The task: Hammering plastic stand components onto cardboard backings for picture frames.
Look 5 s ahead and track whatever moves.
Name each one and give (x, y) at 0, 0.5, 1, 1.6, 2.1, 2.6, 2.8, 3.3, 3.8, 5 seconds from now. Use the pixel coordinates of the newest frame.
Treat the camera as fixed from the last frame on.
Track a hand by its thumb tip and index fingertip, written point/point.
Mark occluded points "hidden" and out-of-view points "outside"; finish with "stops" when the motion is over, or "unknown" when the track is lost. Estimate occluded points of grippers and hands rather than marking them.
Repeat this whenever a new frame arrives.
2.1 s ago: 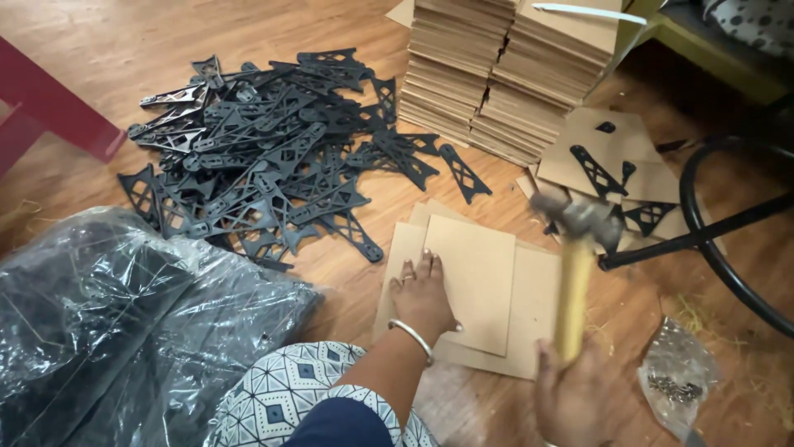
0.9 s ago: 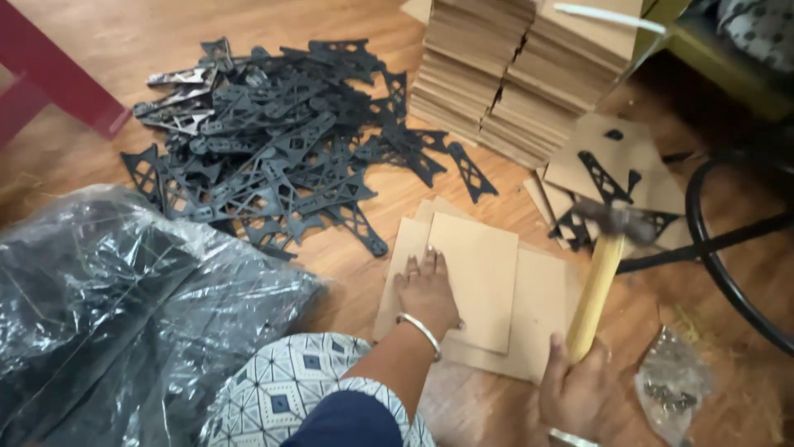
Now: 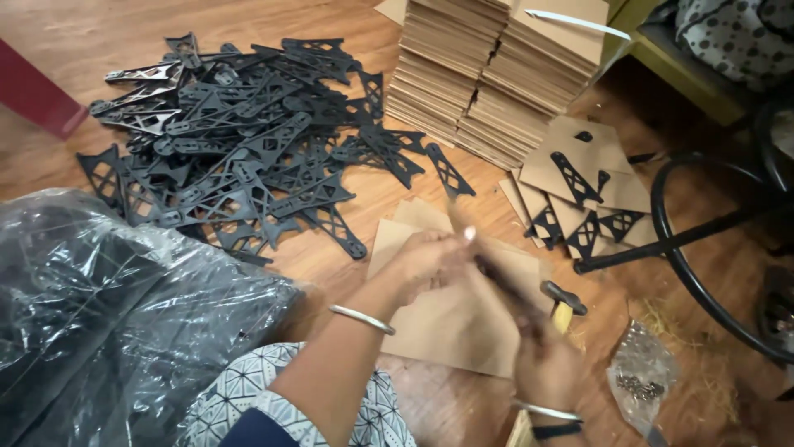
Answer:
cardboard backing with attached black stand: (494, 276) (519, 253) (565, 192) stops
cardboard backing sheet: hidden hidden hidden (557, 9) (513, 178) (480, 303) (461, 296) (461, 296) (462, 284) (446, 273)
black plastic lattice stand: hidden hidden hidden hidden hidden (320, 210) (304, 210) (483, 295) (487, 300) (446, 286)
left hand: (466, 245)/(455, 246) (434, 217)/(400, 212) (434, 219)/(399, 202) (436, 219)/(397, 210) (431, 203)/(398, 199) (352, 228)/(322, 224) (336, 214)/(317, 208) (450, 273)/(478, 246) (433, 309)/(430, 240) (444, 251)/(426, 237)
right hand: (519, 323)/(535, 300) (554, 293)/(558, 283) (531, 264)/(526, 270) (539, 89)/(571, 45) unknown

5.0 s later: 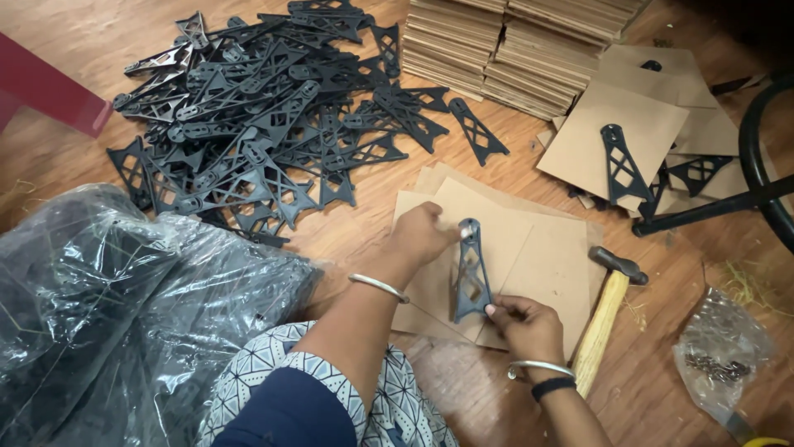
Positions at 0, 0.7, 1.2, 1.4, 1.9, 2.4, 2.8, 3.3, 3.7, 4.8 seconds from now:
black plastic lattice stand: (470, 272) (464, 289) (465, 289) (465, 289) (465, 288) (465, 287) (464, 287) (465, 286) (473, 290) (462, 288)
left hand: (463, 234)/(444, 219) (458, 286)/(439, 225) (457, 291)/(439, 222) (457, 292)/(440, 222) (458, 291)/(440, 223) (458, 292)/(440, 223) (463, 291)/(438, 222) (463, 291)/(438, 221) (465, 286)/(444, 224) (459, 289)/(434, 223)
right hand: (491, 308)/(495, 301) (485, 320)/(488, 318) (484, 320)/(487, 318) (484, 320)/(487, 318) (483, 320)/(487, 319) (483, 318)/(487, 317) (483, 318)/(486, 317) (483, 317)/(486, 317) (660, 325)/(661, 322) (567, 283)/(568, 283)

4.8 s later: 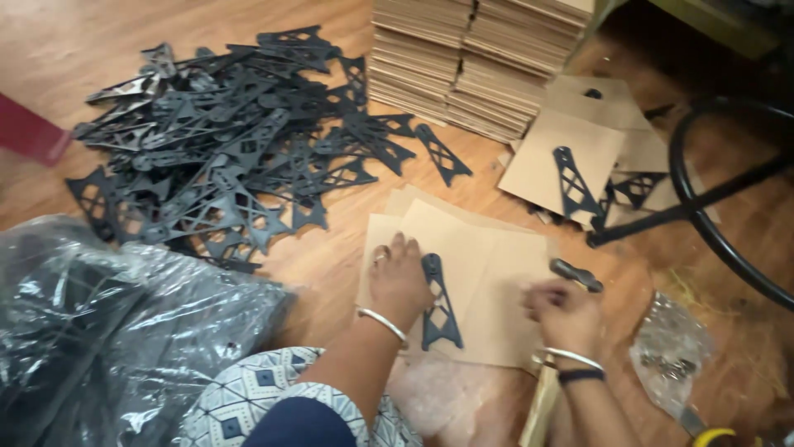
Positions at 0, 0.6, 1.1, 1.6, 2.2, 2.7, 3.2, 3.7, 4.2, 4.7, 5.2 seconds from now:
wooden-handled hammer: (558, 335) (558, 335) (558, 335) (558, 335) (558, 335) (567, 325) (464, 301) (480, 277) (489, 267) (492, 288) (492, 288)
left hand: (435, 302)/(409, 239) (419, 283)/(406, 237) (421, 281)/(408, 236) (430, 284)/(407, 235) (423, 284)/(409, 236) (433, 298)/(409, 238) (436, 301)/(400, 227) (434, 298)/(404, 227) (433, 296)/(399, 233) (435, 310)/(399, 238) (435, 305)/(400, 236)
right hand: (535, 291)/(536, 292) (436, 246)/(436, 251) (432, 247)/(438, 249) (428, 246)/(434, 246) (516, 286)/(528, 301) (546, 382)/(554, 372) (485, 360)/(501, 334) (500, 332)/(511, 311) (494, 315)/(496, 307) (664, 386)/(664, 379) (620, 346)/(621, 344)

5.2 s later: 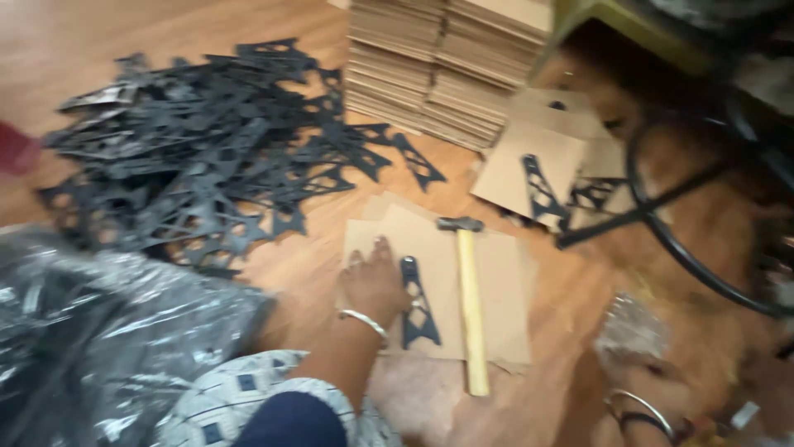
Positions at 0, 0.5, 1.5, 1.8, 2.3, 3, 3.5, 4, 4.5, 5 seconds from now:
wooden-handled hammer: (470, 300) (470, 300) (470, 300) (470, 300) (466, 301) (451, 267) (490, 277) (447, 310) (500, 271) (513, 270)
cardboard backing sheet: (422, 271) (422, 271) (422, 271) (422, 271) (422, 271) (422, 271) (422, 271) (422, 271) (405, 273) (395, 272)
black plastic lattice stand: (417, 302) (409, 301) (409, 302) (407, 302) (406, 303) (402, 300) (409, 310) (403, 307) (405, 295) (405, 282)
left hand: (408, 301)/(373, 236) (397, 294)/(372, 234) (403, 285)/(374, 235) (403, 290)/(373, 235) (403, 300)/(373, 235) (400, 299)/(368, 234) (403, 302)/(369, 235) (406, 309)/(368, 240) (426, 315)/(405, 243) (440, 310)/(430, 272)
right hand: (582, 335)/(583, 334) (426, 267)/(425, 270) (404, 263)/(407, 266) (423, 263)/(429, 266) (476, 355)/(477, 346) (467, 347)/(482, 316) (476, 348)/(497, 325) (471, 368)/(489, 346) (455, 319)/(485, 307) (458, 318)/(490, 310)

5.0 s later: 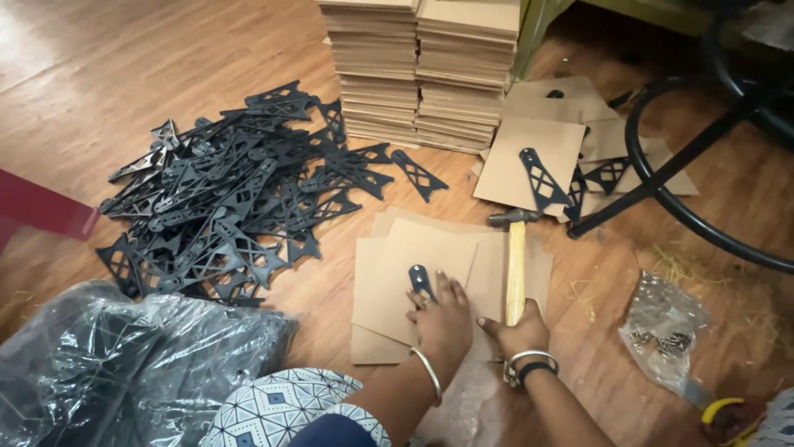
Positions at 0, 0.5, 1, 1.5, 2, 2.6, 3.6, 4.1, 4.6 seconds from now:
wooden-handled hammer: (516, 267) (514, 268) (512, 285) (523, 243) (517, 282) (488, 276) (519, 280) (534, 294) (526, 291)
cardboard backing sheet: (416, 283) (446, 224) (435, 278) (438, 278) (436, 281) (436, 285) (440, 284) (445, 284) (432, 278)
black plastic lattice stand: (424, 292) hidden hidden hidden hidden hidden hidden hidden (391, 328)
left hand: (462, 315)/(448, 280) (432, 252)/(429, 220) (434, 322)/(389, 259) (433, 323)/(390, 257) (431, 326)/(387, 262) (433, 328)/(387, 262) (432, 326)/(385, 259) (402, 279)/(387, 268) (361, 217)/(354, 219)
right hand: (481, 322)/(514, 311) (482, 322)/(514, 310) (510, 345)/(528, 330) (506, 331)/(526, 312) (502, 350)/(522, 340) (500, 334)/(520, 324) (508, 344)/(528, 333) (523, 341)/(541, 343) (429, 344)/(446, 295)

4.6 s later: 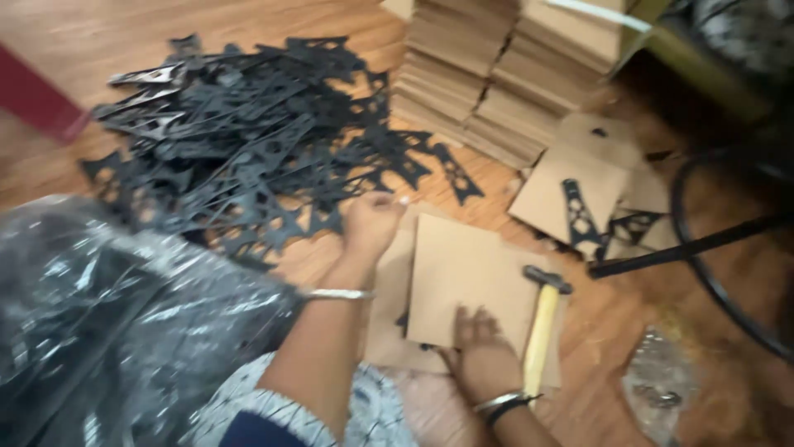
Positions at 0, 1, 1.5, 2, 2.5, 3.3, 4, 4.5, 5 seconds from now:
cardboard backing sheet: (457, 281) (613, 185) stops
black plastic lattice stand: (407, 323) (633, 208) stops
cardboard backing sheet: hidden (583, 10) (608, 63) (465, 293) (457, 277) (470, 275) (472, 272) (466, 282) (471, 268)
black plastic lattice stand: hidden hidden hidden hidden (338, 184) (342, 194) (487, 286) (491, 304) (469, 303)
left hand: (409, 200)/(398, 200) (407, 180)/(403, 182) (390, 263)/(382, 259) (377, 233)/(373, 229) (338, 218)/(321, 209) (374, 225)/(348, 206) (481, 261)/(500, 244) (449, 314)/(448, 254) (430, 283)/(455, 252)
right hand: (446, 349)/(477, 304) (586, 83)/(629, 43) (645, 148)/(646, 133) (480, 375)/(492, 343) (435, 371)/(453, 328) (467, 340)/(477, 326) (500, 309)/(508, 288) (504, 332)/(508, 322) (487, 329)/(490, 322)

